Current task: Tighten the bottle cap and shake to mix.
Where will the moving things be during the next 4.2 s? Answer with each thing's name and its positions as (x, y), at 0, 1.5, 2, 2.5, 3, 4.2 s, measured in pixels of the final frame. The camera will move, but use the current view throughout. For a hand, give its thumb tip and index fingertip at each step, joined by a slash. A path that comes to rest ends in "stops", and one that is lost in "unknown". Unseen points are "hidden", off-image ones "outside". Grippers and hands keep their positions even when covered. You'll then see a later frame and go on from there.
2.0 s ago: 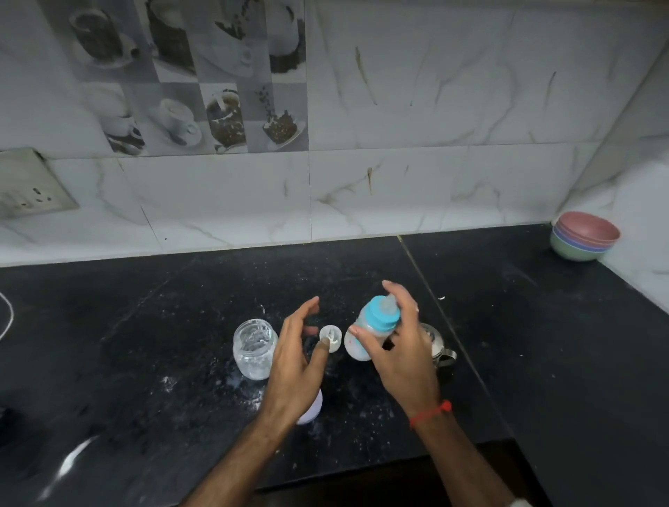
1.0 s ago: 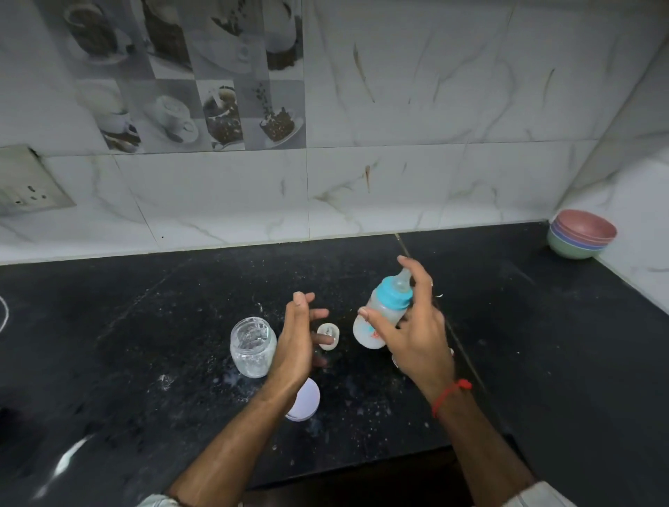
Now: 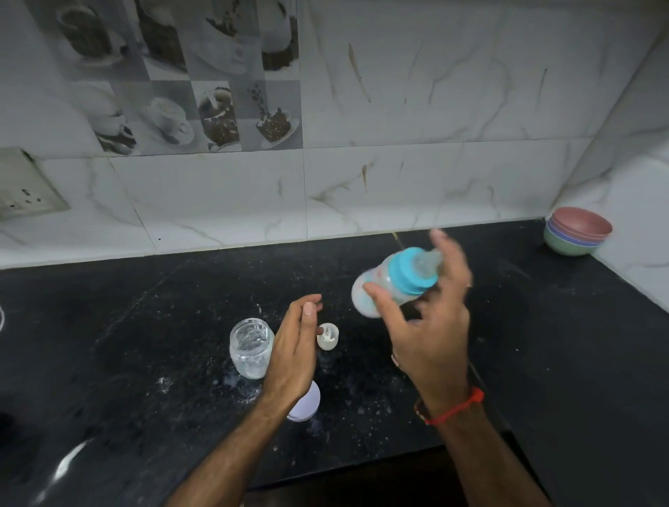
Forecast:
baby bottle with blue collar: (393, 282) (390, 277) (380, 295) (374, 305) (374, 303) (388, 302)
left hand: (307, 302)/(322, 294) (297, 286)/(328, 294) (319, 302)/(322, 291) (326, 318)/(324, 294) (318, 321)/(322, 297) (330, 305)/(310, 263)
right hand: (369, 289)/(426, 238) (367, 295)/(439, 232) (362, 298)/(402, 243) (355, 307)/(385, 253) (360, 307)/(399, 253) (370, 299)/(417, 246)

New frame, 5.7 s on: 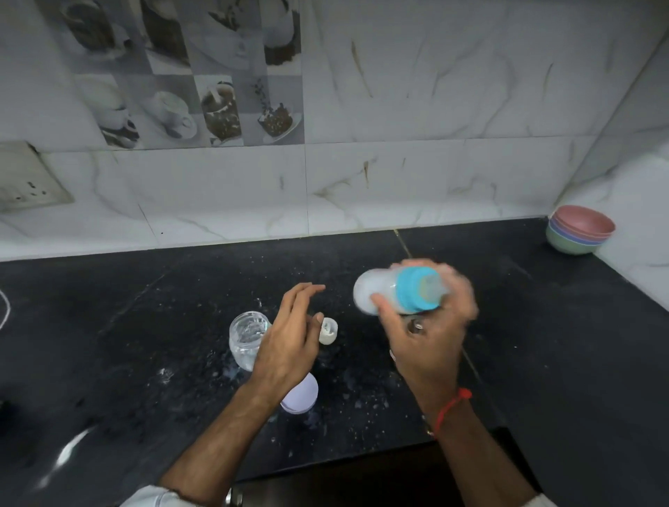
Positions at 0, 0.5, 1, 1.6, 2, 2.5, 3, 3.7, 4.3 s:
baby bottle with blue collar: (397, 291) (360, 313) (409, 274) (382, 291) (390, 281) (357, 325) (401, 283) (383, 296) (388, 290)
left hand: (318, 313)/(322, 284) (327, 292)/(375, 329) (321, 299)/(319, 280) (315, 312)/(313, 289) (314, 308)/(315, 285) (324, 307)/(355, 320) (312, 290)/(350, 310) (312, 297)/(337, 312) (330, 308)/(330, 301)
right hand: (371, 297)/(415, 256) (350, 316)/(383, 250) (387, 286)/(454, 235) (365, 298)/(409, 246) (374, 288)/(434, 234) (353, 321)/(375, 283) (375, 285)/(451, 226) (364, 291)/(418, 242) (366, 290)/(425, 240)

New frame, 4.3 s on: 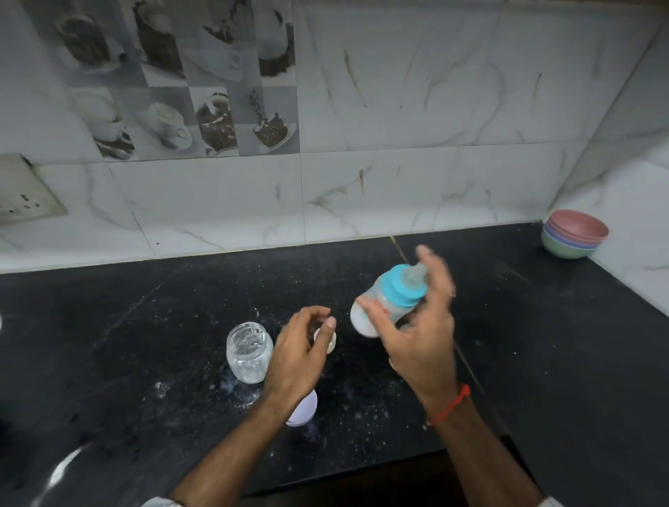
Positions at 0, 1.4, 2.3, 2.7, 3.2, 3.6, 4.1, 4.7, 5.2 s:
baby bottle with blue collar: (387, 300) (371, 323) (378, 303) (392, 282) (388, 283) (370, 302) (354, 312) (391, 281) (381, 300)
left hand: (329, 317)/(329, 311) (328, 311)/(355, 320) (317, 319)/(318, 296) (315, 318)/(318, 297) (319, 317)/(321, 295) (316, 318)/(319, 297) (322, 296)/(364, 328) (313, 306)/(313, 289) (318, 311)/(321, 300)
right hand: (364, 300)/(423, 249) (356, 313)/(409, 262) (360, 305)/(402, 244) (370, 293)/(431, 237) (371, 287)/(430, 230) (355, 300)/(395, 245) (343, 314)/(386, 245) (373, 284)/(435, 222) (361, 297)/(408, 244)

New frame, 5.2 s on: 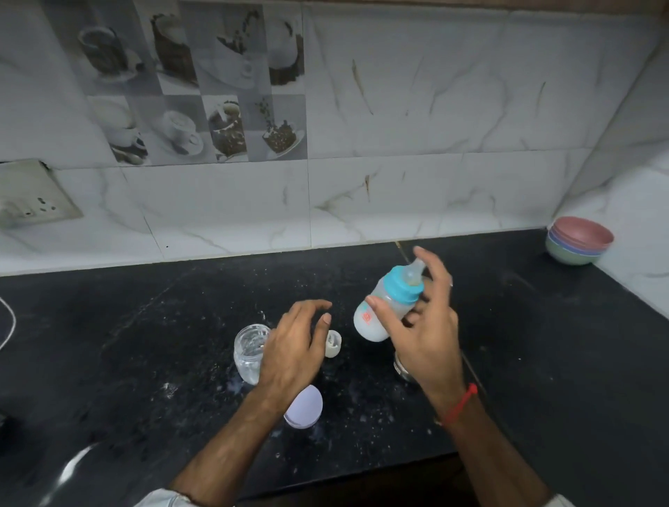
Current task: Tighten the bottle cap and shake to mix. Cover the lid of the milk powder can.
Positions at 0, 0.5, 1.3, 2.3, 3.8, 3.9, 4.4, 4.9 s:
baby bottle with blue collar: (388, 302) (367, 318) (375, 334) (370, 330) (366, 324) stops
round lilac lid: (303, 407) (303, 407) (303, 407) (303, 407) (250, 318) (240, 324) (243, 336) (239, 339)
left hand: (325, 314)/(328, 303) (341, 307)/(372, 340) (311, 312)/(312, 302) (291, 361)/(290, 348) (272, 369)/(248, 320) (270, 369)/(249, 323) (274, 374)/(237, 317) (271, 373)/(242, 316)
right hand: (368, 299)/(414, 248) (356, 319)/(391, 252) (360, 335)/(383, 284) (357, 330)/(377, 284) (263, 342)/(279, 323) (253, 350)/(268, 328) (253, 363)/(262, 318) (264, 369)/(262, 319)

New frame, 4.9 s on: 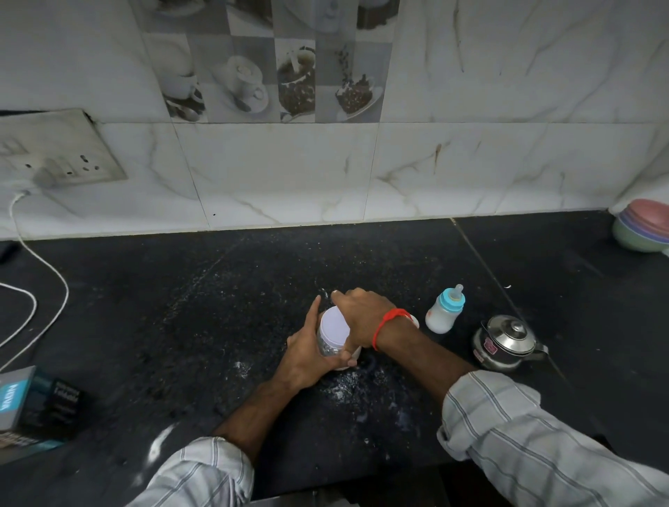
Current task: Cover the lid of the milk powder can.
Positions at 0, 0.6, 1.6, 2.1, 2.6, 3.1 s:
glass milk powder jar: (337, 341) (341, 346) (351, 350) (347, 336) (349, 339) (367, 346)
round lilac lid: (337, 326) (350, 327) (372, 335) (364, 321) (371, 323) (377, 327)
left hand: (359, 360)/(316, 296) (361, 374)/(338, 321) (370, 381)/(349, 320) (368, 365)/(342, 307) (367, 369)/(352, 314) (392, 369)/(369, 312)
right hand: (351, 355)/(340, 301) (340, 354)/(345, 304) (368, 364)/(354, 319) (372, 293)/(384, 297) (360, 341)/(354, 289) (360, 331)/(365, 304)

